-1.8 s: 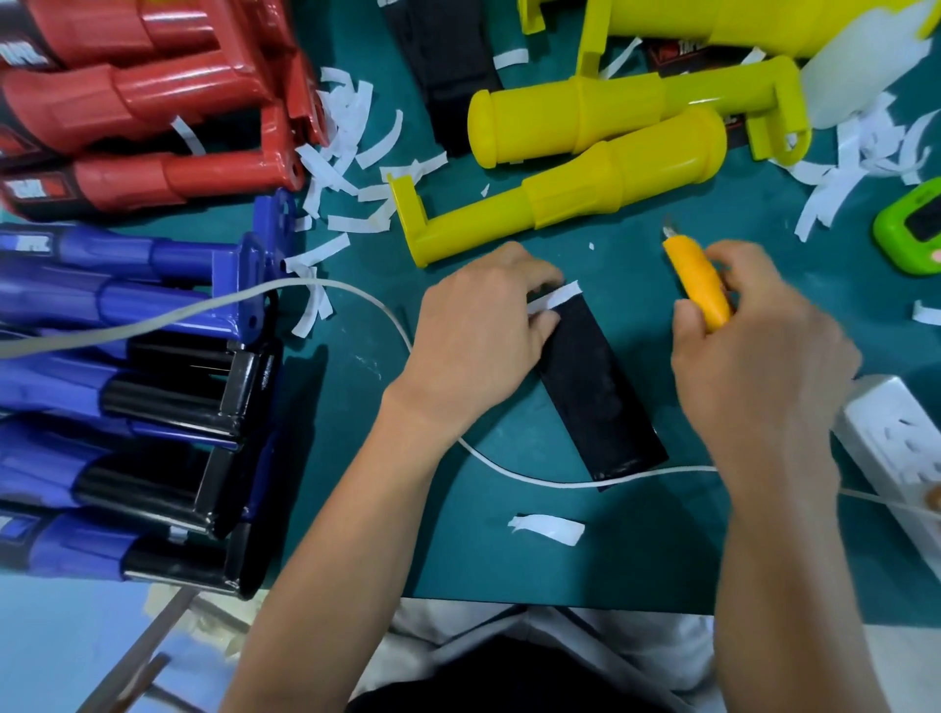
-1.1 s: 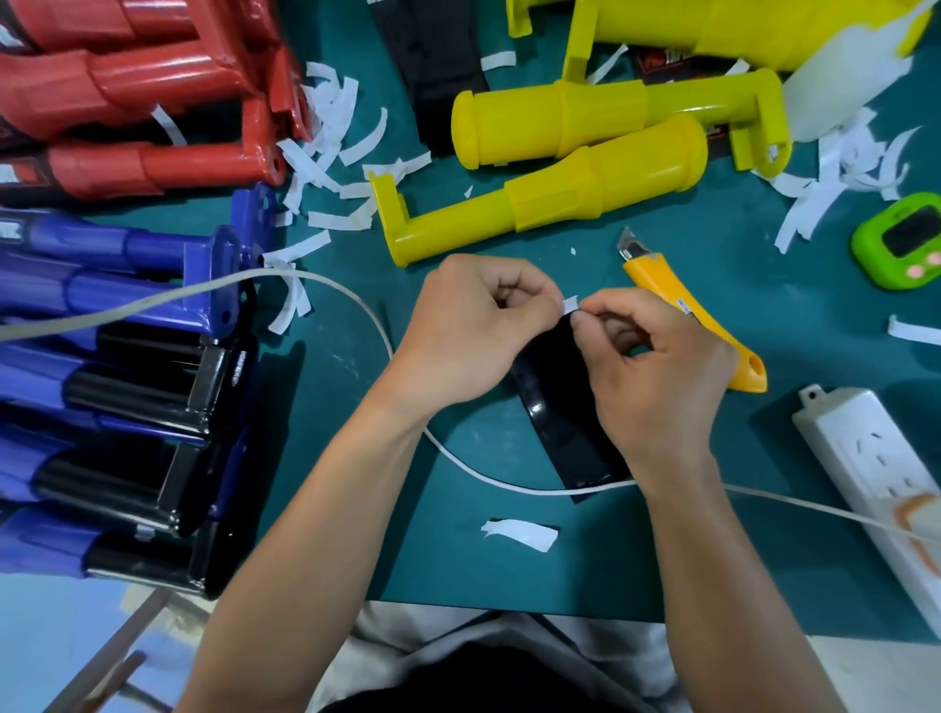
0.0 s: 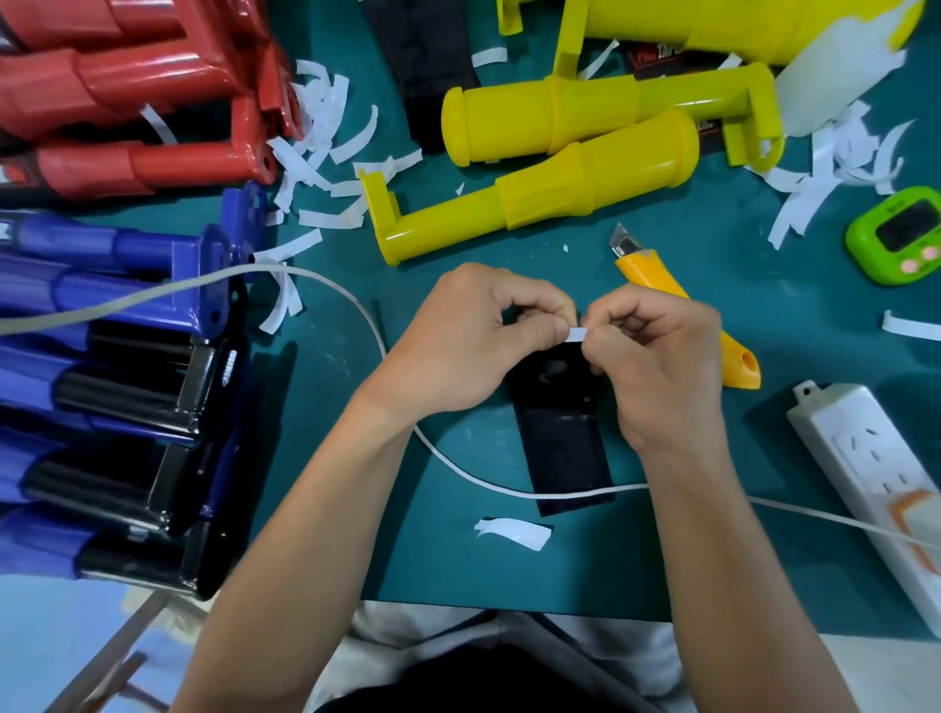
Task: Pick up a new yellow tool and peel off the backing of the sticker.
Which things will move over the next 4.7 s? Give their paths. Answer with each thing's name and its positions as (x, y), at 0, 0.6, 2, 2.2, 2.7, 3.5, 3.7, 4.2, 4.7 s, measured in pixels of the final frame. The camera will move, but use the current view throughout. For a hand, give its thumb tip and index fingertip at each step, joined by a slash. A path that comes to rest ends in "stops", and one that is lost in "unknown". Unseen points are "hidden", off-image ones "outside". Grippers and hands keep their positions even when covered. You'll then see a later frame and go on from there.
black sticker: (560, 423) (557, 397) (549, 413) (547, 419) (534, 408) (530, 401) (529, 396) (528, 397) (533, 404)
white sticker backing strip: (575, 334) (564, 299) (569, 316) (566, 318) (554, 307) (551, 304) (547, 296) (538, 305) (577, 297)
left hand: (564, 327)/(567, 339) (550, 293)/(555, 305) (549, 312)/(561, 317) (550, 314)/(559, 320) (538, 296)/(550, 294) (534, 294)/(548, 300) (533, 285)/(545, 300) (561, 294)/(569, 286) (568, 291)/(563, 301)
right hand: (582, 337)/(576, 341) (578, 302)/(584, 297) (577, 317)/(586, 342) (580, 318)/(590, 347) (568, 309)/(563, 315) (607, 303)/(602, 316) (567, 302)/(553, 307) (576, 324)/(575, 332) (586, 318)/(580, 319)

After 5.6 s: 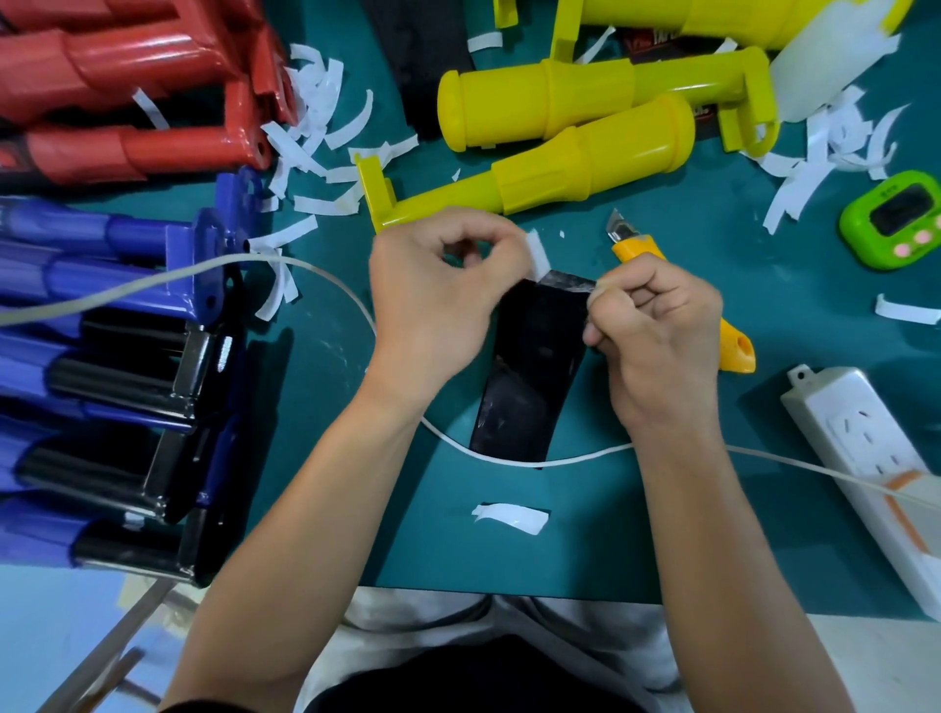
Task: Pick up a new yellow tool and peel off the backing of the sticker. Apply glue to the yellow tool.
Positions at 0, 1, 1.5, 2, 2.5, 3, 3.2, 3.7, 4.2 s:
black sticker: (531, 370) (537, 364) (534, 349) stops
yellow plastic tool: (532, 175) (532, 175) (532, 175) (520, 185) (510, 195) (488, 191) (487, 183) (492, 183) (491, 191)
translucent glue bottle: (826, 60) (826, 60) (826, 60) (809, 105) (790, 154) (800, 143) (793, 148) (855, 25) (721, 7)
left hand: (513, 252)/(527, 249) (531, 299)/(550, 259) unknown
right hand: (591, 304)/(587, 303) (641, 274)/(638, 261) unknown

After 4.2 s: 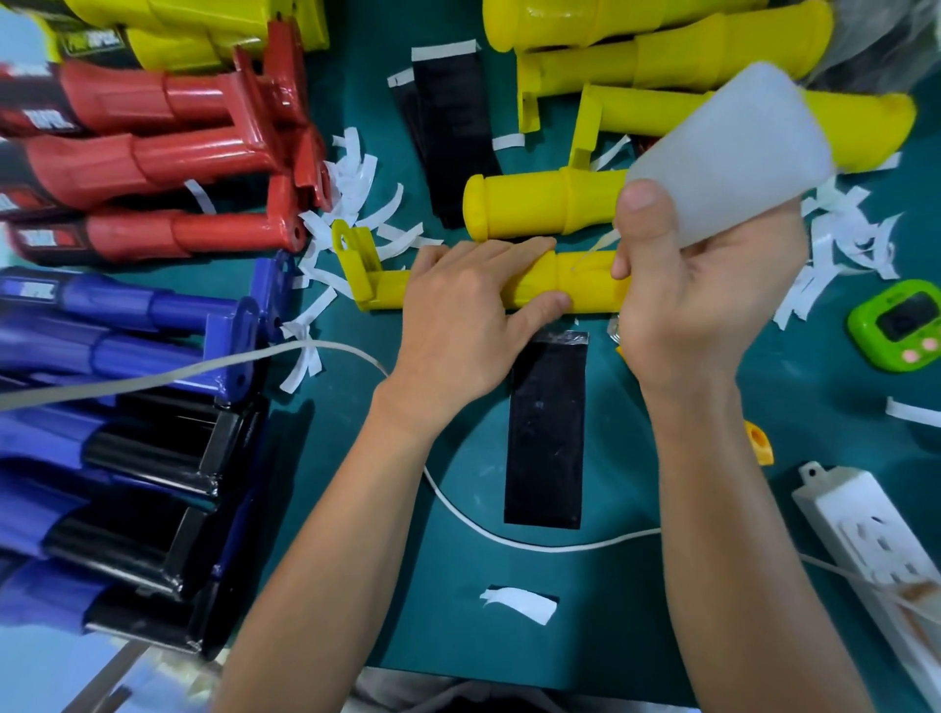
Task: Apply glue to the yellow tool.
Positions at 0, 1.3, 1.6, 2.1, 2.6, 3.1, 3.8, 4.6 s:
yellow plastic tool: (510, 284) (509, 285) (508, 285) (509, 285) (508, 285) (501, 291) (498, 253) (498, 253)
translucent glue bottle: (729, 157) (691, 236) (680, 237) (694, 236) (726, 225) (833, 193) (774, 203) (760, 213)
left hand: (563, 289)/(541, 238) (569, 289)/(548, 235) (568, 287)/(547, 236) (568, 289)/(549, 233) (569, 291)/(547, 236) (560, 302)/(538, 236) (578, 296)/(567, 279) (554, 290)/(558, 299)
right hand: (649, 169)/(643, 193) (615, 235)/(627, 251) (610, 235)/(623, 252) (615, 234)/(625, 254) (635, 223)/(607, 262) (726, 215)/(732, 211) (711, 197)/(686, 217) (706, 200)/(684, 220)

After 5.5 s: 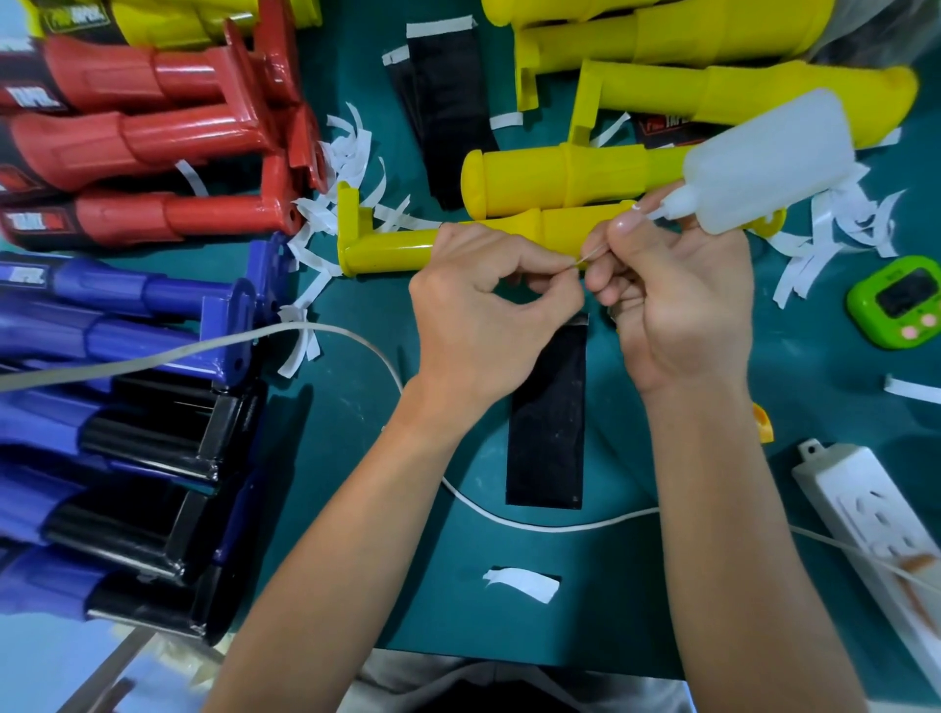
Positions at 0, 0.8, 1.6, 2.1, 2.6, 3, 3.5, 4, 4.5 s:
translucent glue bottle: (766, 162) (763, 191) (788, 192) (809, 184) (752, 179) (725, 192) (723, 192) (878, 197) (762, 183)
left hand: (553, 266)/(556, 268) (543, 275)/(544, 285) (550, 265)/(556, 270) (544, 252)/(555, 271) (529, 237)/(548, 285) (547, 241)/(554, 269) (549, 246)/(552, 265) (534, 265)/(541, 287) (554, 258)/(555, 288)
right hand: (611, 219)/(629, 215) (603, 225)/(609, 227) (619, 217)/(623, 215) (622, 211)/(645, 213) (606, 219)/(624, 219) (571, 254)/(619, 212) (590, 238)/(623, 207) (709, 205)/(751, 193) (658, 194)/(644, 196)

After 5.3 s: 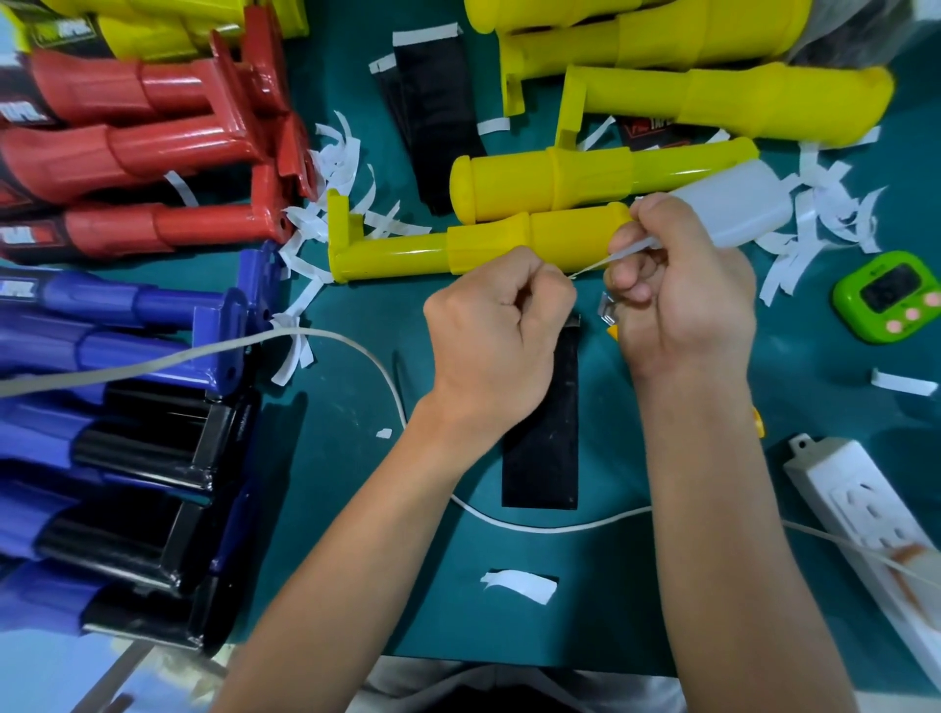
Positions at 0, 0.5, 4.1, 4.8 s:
yellow plastic tool: (488, 243) (488, 243) hidden (508, 279)
translucent glue bottle: (728, 206) (821, 197) hidden (684, 285)
left hand: (532, 269)/(523, 324) (424, 202)/(432, 286) unknown
right hand: (636, 211)/(632, 223) (712, 191)/(709, 213) unknown

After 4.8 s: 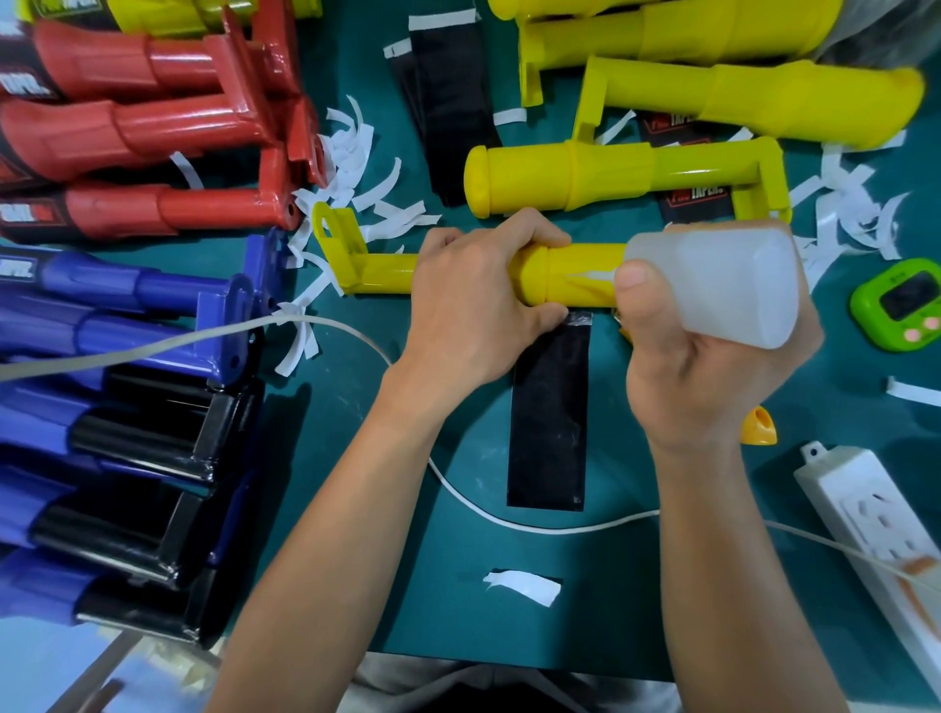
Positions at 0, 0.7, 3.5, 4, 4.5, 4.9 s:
orange utility knife: (757, 426) (757, 426) (757, 426) (757, 426) (677, 374) (642, 371)
yellow plastic tool: (522, 273) (519, 274) (501, 267) stops
translucent glue bottle: (712, 284) (714, 280) hidden hidden (777, 277) (777, 277)
left hand: (575, 310)/(557, 240) (572, 310)/(555, 239) (553, 301)/(551, 214) (550, 299)/(543, 218) stops

